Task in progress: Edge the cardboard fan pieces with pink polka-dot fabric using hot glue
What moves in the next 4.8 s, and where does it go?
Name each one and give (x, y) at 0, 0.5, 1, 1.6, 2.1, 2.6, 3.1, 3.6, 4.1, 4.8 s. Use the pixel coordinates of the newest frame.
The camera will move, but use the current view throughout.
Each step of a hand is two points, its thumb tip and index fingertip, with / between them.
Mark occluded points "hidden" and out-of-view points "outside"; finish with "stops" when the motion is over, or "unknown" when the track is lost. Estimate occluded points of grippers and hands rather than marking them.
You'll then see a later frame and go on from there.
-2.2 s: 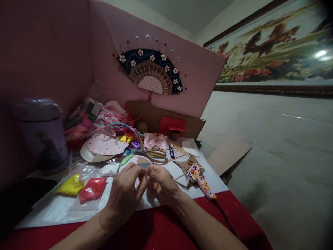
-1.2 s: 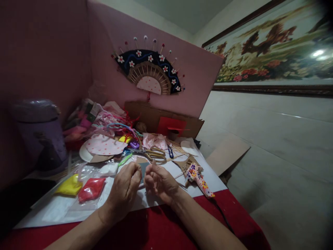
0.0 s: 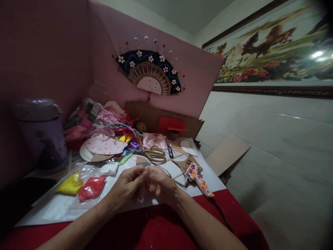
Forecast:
right hand: (146, 170)/(145, 176) (149, 170)/(142, 182) (149, 169)/(140, 181) (148, 169)/(138, 179) (148, 168)/(139, 180) (149, 168)/(140, 181) (149, 167)/(139, 183) (149, 169)/(139, 182) stops

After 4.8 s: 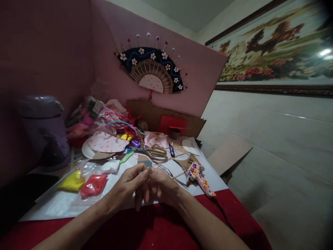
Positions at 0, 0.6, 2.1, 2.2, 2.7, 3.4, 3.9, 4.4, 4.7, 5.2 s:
left hand: (151, 170)/(150, 181) (151, 172)/(149, 181) (151, 171)/(150, 180) (151, 171)/(149, 180) (149, 169)/(148, 181) (149, 170)/(149, 180) (152, 172)/(149, 182) (151, 171)/(149, 170) (152, 170)/(146, 173) (147, 166)/(142, 176)
right hand: (148, 168)/(141, 178) (148, 167)/(139, 181) (149, 168)/(139, 179) (149, 168)/(139, 179) (148, 168)/(139, 181) (150, 167)/(133, 181) (151, 170)/(139, 189) (149, 166)/(153, 171) (149, 167)/(154, 172) (145, 169)/(149, 174)

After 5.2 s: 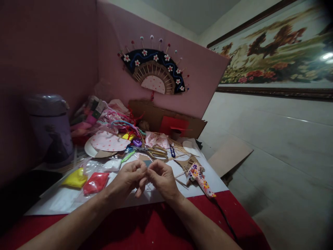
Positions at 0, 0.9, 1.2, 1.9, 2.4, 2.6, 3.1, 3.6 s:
left hand: (149, 165)/(143, 174) (152, 168)/(145, 175) (149, 164)/(146, 177) (149, 162)/(145, 178) (153, 168)/(145, 174) (152, 169)/(144, 175) (148, 163)/(144, 177) outside
right hand: (146, 168)/(150, 173) (146, 170)/(149, 174) (149, 167)/(149, 172) (147, 167)/(148, 172) (145, 170)/(147, 175) (144, 171)/(148, 175) (148, 166)/(148, 173) (151, 163)/(152, 169)

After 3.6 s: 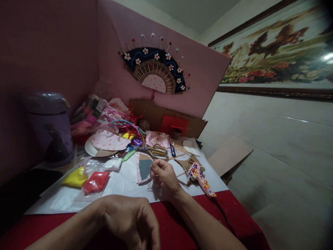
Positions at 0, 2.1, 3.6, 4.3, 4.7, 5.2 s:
fabric-edged fan piece with grey-blue panel: (145, 169) (144, 166) (150, 171) (155, 168) (155, 166) (152, 165)
pink polka-dot fabric: (110, 141) (110, 141) (110, 141) (110, 141) (108, 137) (128, 126)
plain brown cardboard fan piece: (106, 153) (106, 153) (106, 153) (110, 154) (111, 147) hidden
left hand: outside (142, 165)/(139, 161) (148, 164)/(140, 174) (103, 155)/(111, 141) (103, 147)/(111, 139) (110, 138)/(118, 127)
right hand: (151, 162)/(153, 168) (158, 154)/(154, 164) (158, 156)/(159, 167) (163, 154)/(161, 165) (164, 154)/(162, 164) (161, 155)/(160, 166)

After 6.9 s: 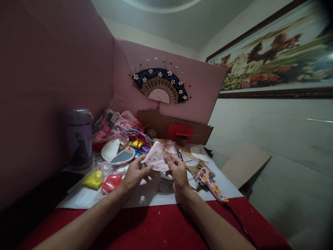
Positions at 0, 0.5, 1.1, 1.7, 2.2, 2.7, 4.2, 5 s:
pink polka-dot fabric: (157, 158) (152, 161) (150, 159) (151, 159) (146, 157) (135, 153) (148, 161) (149, 176)
plain brown cardboard fan piece: hidden (149, 179) (144, 177) (145, 177) (145, 177) (169, 153) (176, 149) (155, 158)
left hand: (156, 166)/(153, 157) (147, 162)/(144, 150) (144, 158)/(142, 147) (143, 157)/(145, 148) (137, 154)/(137, 144) (133, 150)/(130, 142) (145, 154)/(149, 148) (150, 159)/(151, 151)
right hand: (167, 156)/(164, 157) (158, 164)/(161, 158) (157, 163)/(155, 160) (152, 173)/(153, 158) (154, 172)/(156, 163) (174, 157)/(173, 159) (181, 155)/(181, 153) (166, 162)/(166, 155)

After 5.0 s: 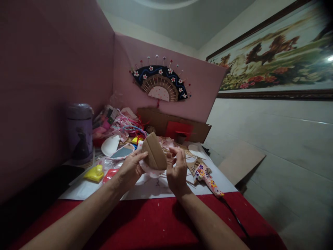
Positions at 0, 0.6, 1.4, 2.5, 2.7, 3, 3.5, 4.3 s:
pink polka-dot fabric: (149, 169) (149, 161) (151, 176) (144, 171) (147, 163) (144, 170) (145, 179) (144, 181)
plain brown cardboard fan piece: (155, 152) (166, 151) (157, 156) (157, 167) (158, 168) (156, 167) (156, 166) (154, 170)
left hand: (150, 154)/(151, 146) (144, 151)/(148, 150) (151, 156)/(155, 148) (150, 153)/(161, 152) unknown
right hand: (165, 156)/(165, 150) (170, 152)/(165, 150) (175, 148)/(159, 153) (167, 155)/(163, 150) (169, 156)/(163, 151) (165, 153)/(162, 148) (172, 154)/(169, 147) (164, 159)/(162, 146)

